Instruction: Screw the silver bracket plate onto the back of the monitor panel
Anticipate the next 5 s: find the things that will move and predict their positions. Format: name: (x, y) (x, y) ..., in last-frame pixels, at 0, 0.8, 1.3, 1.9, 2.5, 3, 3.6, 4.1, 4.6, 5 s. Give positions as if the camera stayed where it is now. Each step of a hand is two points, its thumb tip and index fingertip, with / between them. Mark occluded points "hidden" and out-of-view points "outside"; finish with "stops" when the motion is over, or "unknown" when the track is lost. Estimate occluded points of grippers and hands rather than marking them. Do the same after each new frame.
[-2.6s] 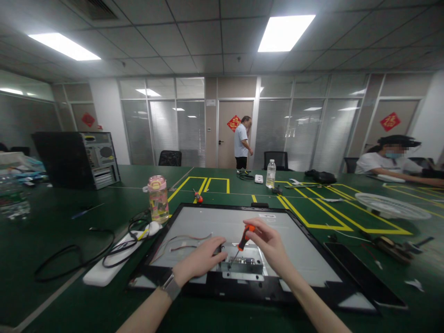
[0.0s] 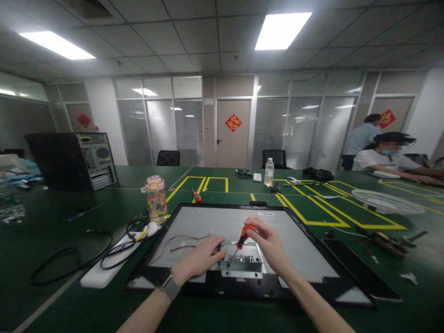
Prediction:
right hand: (247, 230)/(244, 226) (251, 226)/(242, 217) (248, 229)/(242, 220) (251, 226)/(243, 220) (251, 226)/(242, 220) (250, 226)/(241, 220) (249, 227)/(240, 218) (248, 230)/(241, 225) stops

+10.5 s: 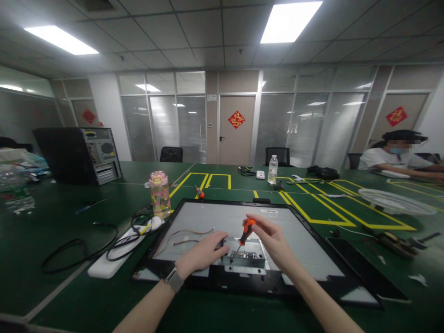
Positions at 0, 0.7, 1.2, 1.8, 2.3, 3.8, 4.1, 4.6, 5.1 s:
right hand: (252, 226)/(246, 218) (253, 228)/(247, 225) (253, 226)/(245, 219) (254, 227)/(248, 226) (252, 228)/(246, 222) (253, 225)/(246, 218) (250, 229)/(248, 224) stops

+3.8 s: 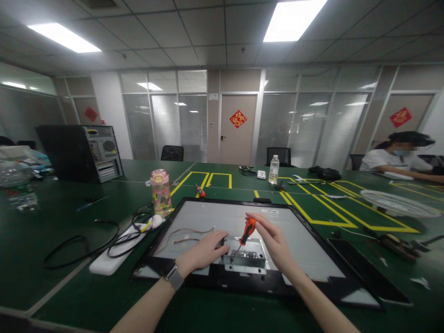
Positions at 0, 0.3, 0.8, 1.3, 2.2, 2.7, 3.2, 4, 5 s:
right hand: (254, 225)/(247, 217) (252, 229)/(249, 224) (254, 228)/(248, 225) (255, 228)/(250, 227) (252, 226)/(247, 218) (253, 225)/(249, 225) (255, 225)/(249, 222) (255, 226)/(251, 224) (255, 225)/(248, 216)

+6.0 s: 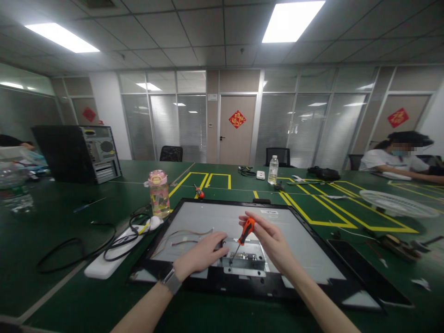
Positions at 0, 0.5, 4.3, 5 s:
left hand: (228, 250)/(230, 237) (229, 249)/(230, 236) (249, 230)/(255, 227) (224, 234)/(228, 226)
right hand: (255, 224)/(246, 214) (255, 224)/(247, 213) (255, 227)/(248, 225) (255, 227)/(248, 224)

